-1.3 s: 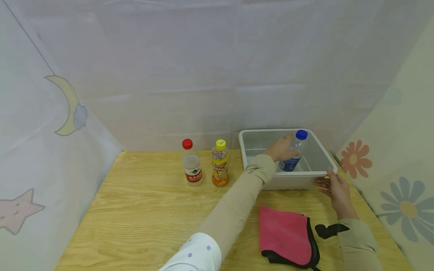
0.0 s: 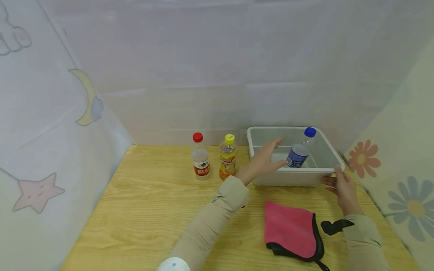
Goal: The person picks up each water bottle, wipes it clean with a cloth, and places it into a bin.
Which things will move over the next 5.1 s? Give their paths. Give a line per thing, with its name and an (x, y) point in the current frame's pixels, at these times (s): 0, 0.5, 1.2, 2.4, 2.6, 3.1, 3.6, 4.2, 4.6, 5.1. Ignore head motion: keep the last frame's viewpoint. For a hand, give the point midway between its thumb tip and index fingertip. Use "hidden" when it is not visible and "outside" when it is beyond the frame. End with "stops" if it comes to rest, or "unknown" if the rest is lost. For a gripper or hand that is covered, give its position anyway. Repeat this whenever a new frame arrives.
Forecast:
pink cloth with black edging: (292, 230) (292, 230) (292, 230) (289, 228) (289, 228) (286, 227) (283, 225) (277, 215) (278, 210) (276, 208)
left hand: (290, 150) (270, 161) (244, 182) (210, 189) (207, 187) (197, 170) (194, 155) (201, 150) (203, 152) (205, 160)
right hand: (340, 171) (344, 170) (318, 203) (284, 230) (283, 230) (286, 226) (285, 217) (285, 206) (287, 202) (286, 196)

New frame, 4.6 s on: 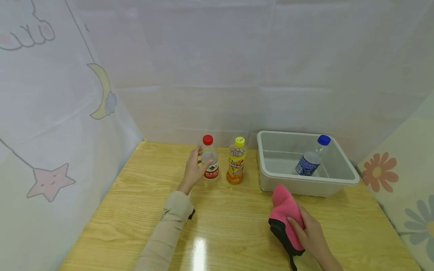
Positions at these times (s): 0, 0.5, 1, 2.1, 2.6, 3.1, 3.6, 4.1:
clear bottle with red cap and red-white label: (210, 160) (212, 167) (216, 178) (234, 200) stops
pink cloth with black edging: (287, 218) (285, 216) (284, 217) (268, 207) (258, 208) (257, 211) (258, 212) (258, 219)
left hand: (211, 153) (214, 161) (217, 171) (237, 196) stops
right hand: (296, 210) (295, 204) (295, 206) (277, 196) (259, 192) (256, 196) (255, 198) (253, 202)

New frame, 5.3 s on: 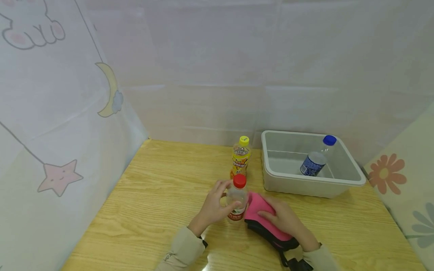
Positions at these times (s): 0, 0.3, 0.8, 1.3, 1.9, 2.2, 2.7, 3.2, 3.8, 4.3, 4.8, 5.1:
pink cloth with black edging: (267, 220) (269, 215) (269, 210) (265, 206) (264, 206) (263, 207) (263, 211) (262, 218) (262, 223) (264, 221) (269, 218) (271, 213)
right hand: (263, 204) (266, 200) (266, 193) (263, 190) (258, 191) (258, 192) (258, 196) (255, 202) (253, 207) (257, 206) (263, 203) (267, 199)

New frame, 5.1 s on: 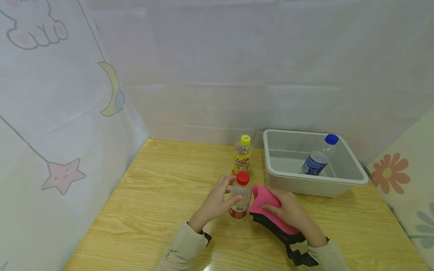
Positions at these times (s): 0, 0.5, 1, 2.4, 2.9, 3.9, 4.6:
pink cloth with black edging: (273, 212) (272, 206) (269, 206) (265, 214) (262, 223) (269, 218) (269, 209)
right hand: (268, 198) (270, 194) (268, 190) (259, 197) (256, 205) (264, 199) (264, 191)

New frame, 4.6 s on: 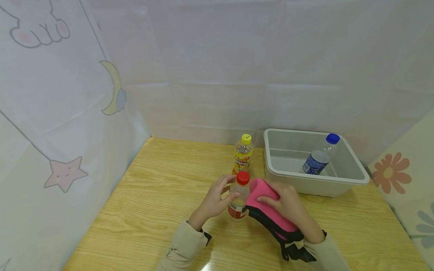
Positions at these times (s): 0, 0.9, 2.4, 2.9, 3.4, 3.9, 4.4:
pink cloth with black edging: (269, 209) (267, 204) (263, 223) (266, 220) (274, 212) (273, 206) (269, 202)
right hand: (265, 190) (259, 188) (255, 206) (258, 203) (265, 196) (264, 191) (258, 188)

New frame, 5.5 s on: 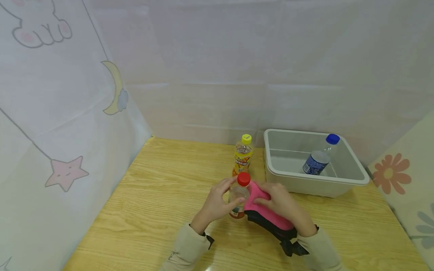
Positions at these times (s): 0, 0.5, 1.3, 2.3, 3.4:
pink cloth with black edging: (265, 209) (262, 215) (264, 218) (274, 204) (269, 205)
right hand: (257, 194) (254, 200) (256, 202) (265, 188) (259, 190)

